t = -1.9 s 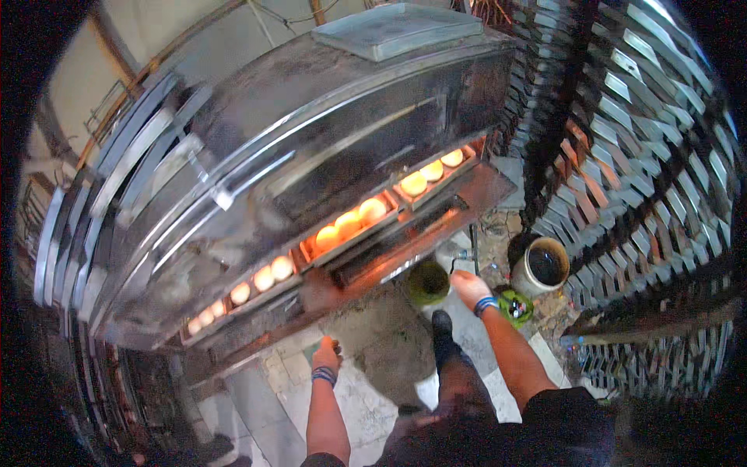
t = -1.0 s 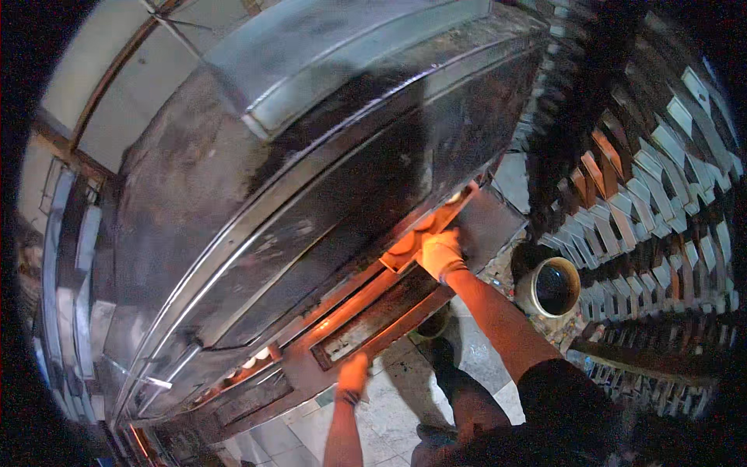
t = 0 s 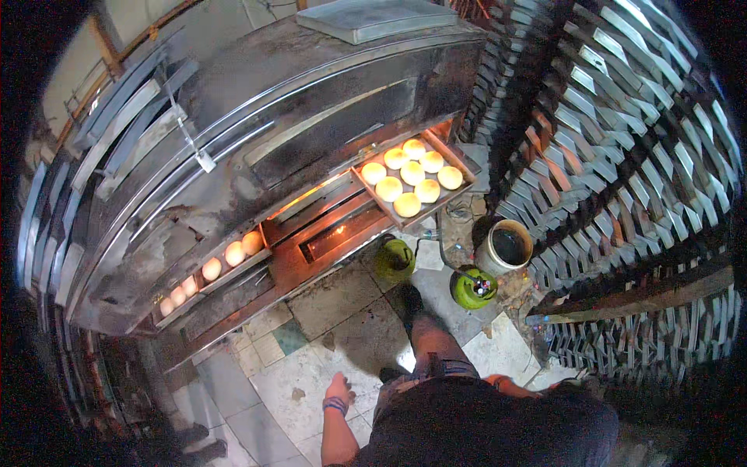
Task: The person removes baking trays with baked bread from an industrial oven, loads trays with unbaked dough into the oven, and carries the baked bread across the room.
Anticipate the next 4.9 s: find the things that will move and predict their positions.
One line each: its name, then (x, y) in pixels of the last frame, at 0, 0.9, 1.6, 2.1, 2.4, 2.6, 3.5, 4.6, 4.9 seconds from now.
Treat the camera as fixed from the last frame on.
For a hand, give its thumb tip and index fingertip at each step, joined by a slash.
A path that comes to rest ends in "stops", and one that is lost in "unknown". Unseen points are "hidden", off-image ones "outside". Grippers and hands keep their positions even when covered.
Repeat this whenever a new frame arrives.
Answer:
square metal tray of buns: (413, 176) (398, 187) (409, 171) (398, 169) stops
left hand: (331, 379)/(339, 380) (361, 275)/(361, 279) (363, 282)/(361, 284) (388, 451)/(385, 455) (385, 461)/(389, 464) (348, 454)/(345, 454) (211, 327)/(205, 325) (317, 447)/(325, 444) (351, 448)/(350, 444)
right hand: (468, 388)/(468, 386) (442, 229)/(445, 232) (417, 208)/(419, 213) (380, 277)/(385, 275) (439, 340)/(442, 339) (423, 334)/(426, 334) (260, 299)/(264, 295) (430, 373)/(437, 369) (371, 329)/(377, 327)

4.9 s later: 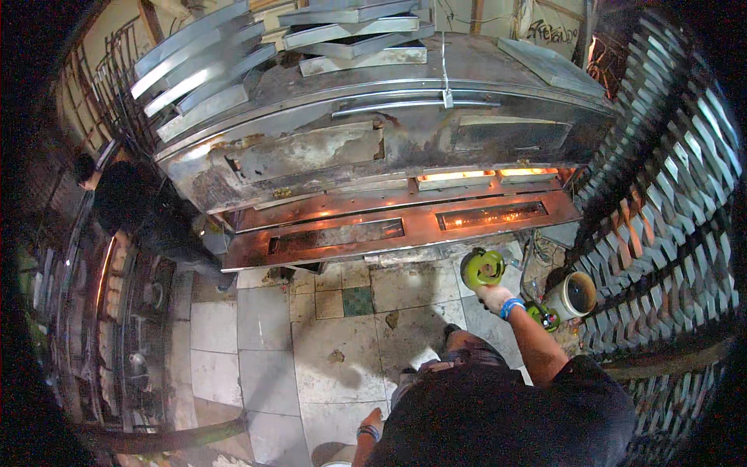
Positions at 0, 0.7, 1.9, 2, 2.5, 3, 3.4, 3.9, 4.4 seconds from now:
left hand: (378, 413)/(377, 410) (404, 319)/(399, 323) (390, 376)/(386, 376) (398, 397)/(391, 392) (411, 423)/(403, 420) (417, 361)/(413, 366) (432, 351)/(428, 361) (424, 373)/(421, 378) (426, 413)/(423, 413)
right hand: (477, 292)/(479, 296) (521, 351)/(523, 353) (522, 337)/(519, 345) (524, 346)/(520, 355) (534, 367)/(532, 376) (534, 328)/(531, 336) (521, 323)/(522, 331) (503, 288)/(507, 294) (522, 346)/(521, 352)

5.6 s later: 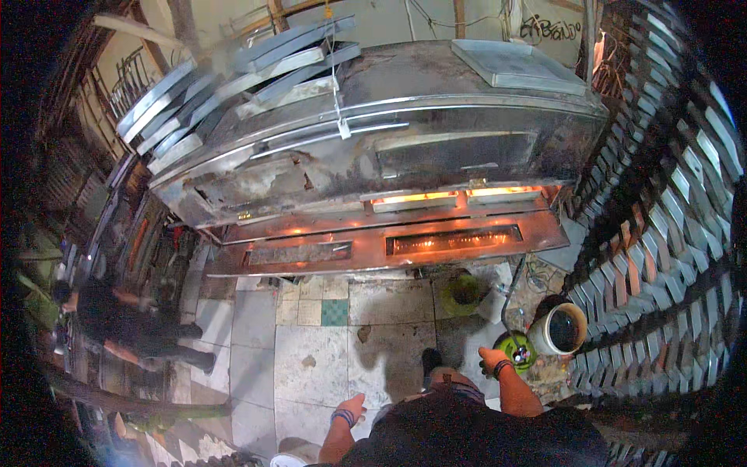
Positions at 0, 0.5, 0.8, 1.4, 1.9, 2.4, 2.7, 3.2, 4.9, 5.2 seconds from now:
left hand: (362, 403)/(360, 404) (361, 371)/(359, 375) (361, 378)/(362, 383) (368, 457)/(367, 453) outside (358, 419)/(364, 422) (372, 396)/(367, 392) (369, 396)/(365, 384) (374, 389)/(372, 383) (382, 362)/(382, 368)
right hand: (477, 352)/(478, 360) (472, 327)/(473, 338) (474, 352)/(479, 357) (464, 370)/(469, 374) (470, 401)/(475, 408) (479, 378)/(482, 383) (483, 360)/(486, 368) (479, 341)/(479, 350) (483, 364)/(483, 374) (489, 338)/(491, 348)

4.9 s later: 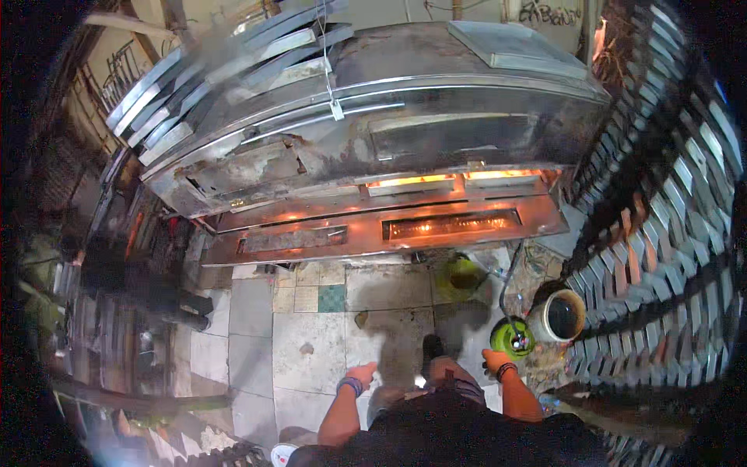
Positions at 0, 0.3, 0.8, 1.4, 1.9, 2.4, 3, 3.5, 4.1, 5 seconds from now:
square metal tray of buns: (502, 179) (502, 179) (502, 179) (502, 179) (502, 179) (502, 179) (500, 187) (498, 193) (482, 216) (501, 193)
left hand: (372, 377)/(370, 372) (379, 350)/(379, 356) (377, 415)/(371, 409) (383, 466)/(380, 463) (374, 401)/(372, 389) (475, 351)/(471, 353) (484, 207)/(482, 206) (478, 229)/(479, 226) (473, 257)/(465, 261) (446, 222)/(439, 223)
right hand: (481, 353)/(481, 363) (487, 326)/(489, 336) (483, 359)/(484, 365) (494, 402)/(495, 408) (514, 399)/(509, 403) (517, 427)/(511, 431) (537, 392)/(533, 398) (521, 415)/(523, 417) (517, 464)/(521, 462) (506, 235)/(505, 242)

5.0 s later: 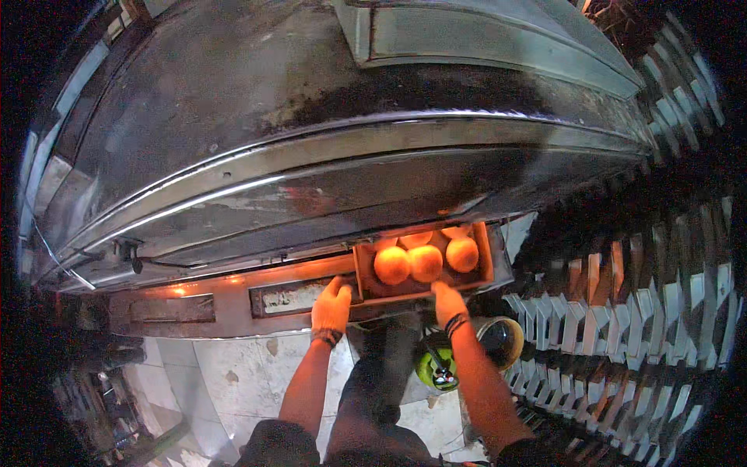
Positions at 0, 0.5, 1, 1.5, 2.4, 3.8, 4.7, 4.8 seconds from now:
square metal tray of buns: (423, 259) (414, 243) stops
square metal tray of buns: (281, 245) (281, 245) (281, 245) (281, 245) (272, 270) (290, 385) (315, 234) (313, 235)
left hand: (341, 290)/(336, 281) (316, 397)/(313, 391) (301, 436)/(298, 432) (300, 366)/(298, 360) (294, 286)/(293, 284) (258, 311)/(262, 302) (227, 377)/(230, 380) (226, 383)/(229, 386)
right hand: (433, 287)/(432, 289) (394, 341)/(395, 337) outside (411, 424)/(409, 425) (383, 431)/(379, 434) (357, 410)/(354, 405) (320, 255)/(324, 254) (290, 265)/(295, 264)

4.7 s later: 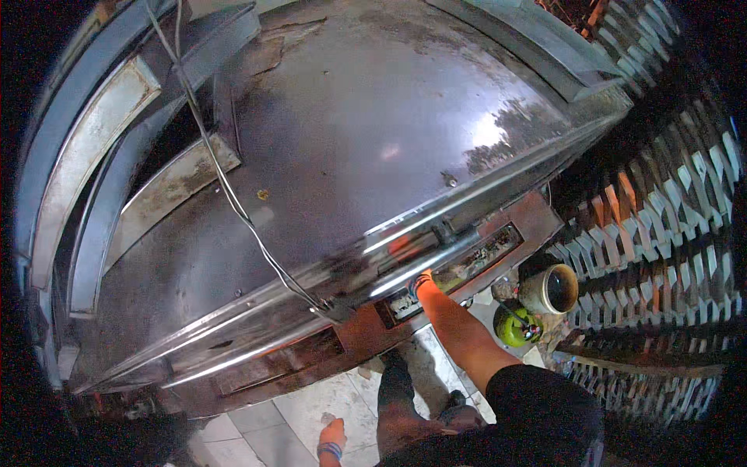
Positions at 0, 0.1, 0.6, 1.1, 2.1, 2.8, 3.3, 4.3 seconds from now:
square metal tray of buns: (403, 246) (402, 247) (400, 253) (397, 261) stops
left hand: (340, 422)/(342, 424) (344, 428)/(345, 430) (398, 419)/(395, 418) (392, 428)/(385, 425) (374, 438)/(371, 438) (397, 426)/(391, 422) (394, 451)/(394, 448) (304, 413)/(292, 404)
right hand: (401, 267)/(403, 266) (383, 284)/(386, 282) (515, 386)/(514, 380) (517, 393)/(518, 385) (488, 356)/(489, 359) (474, 344)/(478, 346) (466, 350)/(469, 348) (445, 288)/(431, 263)

